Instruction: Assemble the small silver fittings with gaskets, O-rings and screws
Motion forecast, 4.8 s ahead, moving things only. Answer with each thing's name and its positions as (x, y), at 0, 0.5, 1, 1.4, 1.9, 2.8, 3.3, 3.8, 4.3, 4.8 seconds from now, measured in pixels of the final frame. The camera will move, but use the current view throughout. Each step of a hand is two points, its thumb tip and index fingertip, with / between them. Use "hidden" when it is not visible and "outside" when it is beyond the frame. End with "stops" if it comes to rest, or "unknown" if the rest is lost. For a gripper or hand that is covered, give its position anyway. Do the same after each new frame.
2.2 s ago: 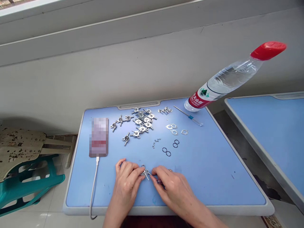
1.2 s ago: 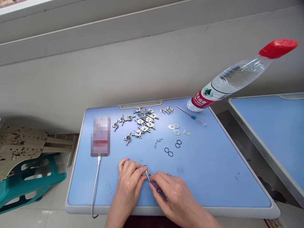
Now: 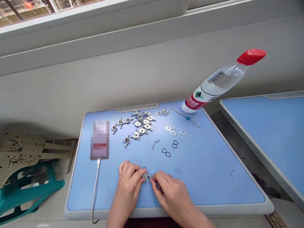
small purple screwdriver: (158, 186) (157, 187) (157, 188) (157, 188) (157, 188) (181, 169) (163, 146) (160, 159) (156, 176) (152, 172)
right hand: (154, 178)/(155, 187) (154, 178)/(154, 186) (154, 179)/(154, 186) (155, 178)/(154, 186) (154, 178)/(155, 187) (173, 163)/(171, 167) (165, 142)/(158, 143) (162, 144)/(157, 145) (149, 175)/(149, 180) (155, 171)/(151, 178)

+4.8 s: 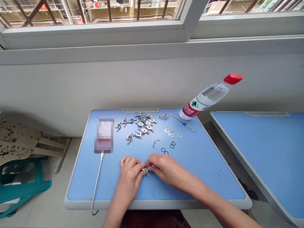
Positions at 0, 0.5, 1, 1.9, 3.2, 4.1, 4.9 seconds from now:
small purple screwdriver: (152, 167) (163, 153) (156, 165) (159, 165) (153, 168) (153, 169) (150, 170)
right hand: (155, 165)/(151, 171) (155, 153)/(156, 163) (158, 157)/(160, 167) (154, 164)/(156, 171) (155, 167)/(161, 174) (153, 170)/(164, 173) (154, 168)/(157, 172)

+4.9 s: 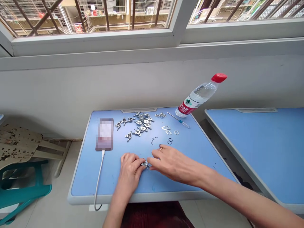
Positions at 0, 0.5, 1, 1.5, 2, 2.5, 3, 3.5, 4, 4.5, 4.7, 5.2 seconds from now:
small purple screwdriver: (149, 163) (152, 162) (152, 162) (151, 161) (150, 161) (151, 161) (151, 150) (171, 155) (165, 157) (162, 141) (158, 144) (159, 152)
left hand: (143, 164)/(146, 161) (143, 164)/(146, 160) (143, 164)/(146, 160) (143, 163)/(147, 160) (143, 163)/(146, 161) (141, 164)/(146, 160) (146, 171)/(145, 157) (142, 159)/(147, 157) (145, 161)/(148, 159) stops
right hand: (152, 161)/(156, 165) (151, 163)/(160, 165) (151, 161)/(163, 165) (152, 159)/(160, 162) (164, 159)/(159, 167) (154, 161)/(156, 162) (156, 150)/(153, 152) (173, 149)/(174, 155) (167, 154)/(168, 159) (161, 141)/(160, 144) (155, 143)/(154, 143) (156, 149)/(154, 152)

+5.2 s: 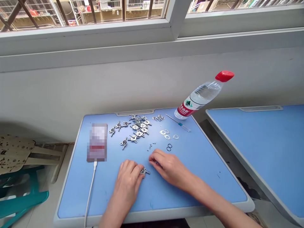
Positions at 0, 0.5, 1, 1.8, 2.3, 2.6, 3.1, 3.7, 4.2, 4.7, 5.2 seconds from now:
small purple screwdriver: (156, 162) hidden hidden (151, 171) (153, 167) (153, 167) (153, 173) (155, 176) (165, 166) (153, 170) (152, 170)
right hand: (153, 159)/(151, 163) (157, 169)/(152, 178) (157, 170)/(151, 178) (148, 167)/(146, 174) (146, 169)/(147, 173) (147, 168)/(147, 173) (148, 169)/(145, 174) (149, 169)/(145, 173) (159, 166)/(153, 170) (162, 172)/(157, 176) (157, 171)/(152, 174)

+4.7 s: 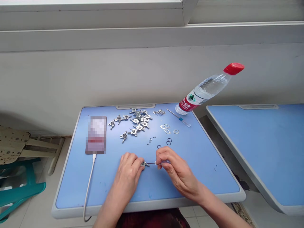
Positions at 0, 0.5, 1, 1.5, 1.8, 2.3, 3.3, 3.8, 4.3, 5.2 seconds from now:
small purple screwdriver: (156, 163) (154, 162) (152, 163) (150, 161) (152, 162) (151, 162) (150, 162) (147, 160) (146, 164) (147, 165)
right hand: (166, 164)/(159, 168) (160, 164)/(154, 167) (153, 165)/(160, 170) (153, 160)/(157, 165) (154, 162)/(160, 169) (151, 161)/(161, 168) (150, 162)/(160, 166) (144, 160)/(152, 162) (147, 160)/(154, 166) (148, 163)/(150, 168)

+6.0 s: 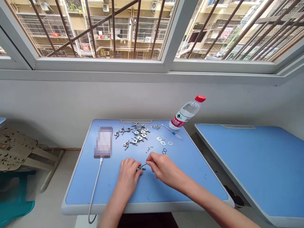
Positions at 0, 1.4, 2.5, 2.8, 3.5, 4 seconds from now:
small purple screwdriver: (145, 164) (142, 168) (141, 168) (141, 166) (140, 167) hidden
left hand: (139, 169)/(142, 169) (140, 172)/(140, 173) (137, 171)/(141, 172) (137, 172)/(142, 171) (137, 173)/(141, 168) (140, 173)/(140, 175)
right hand: (149, 160)/(149, 166) (148, 165)/(149, 174) (147, 163)/(147, 172) (144, 160)/(144, 167) (142, 161)/(143, 167) (149, 167)/(146, 176)

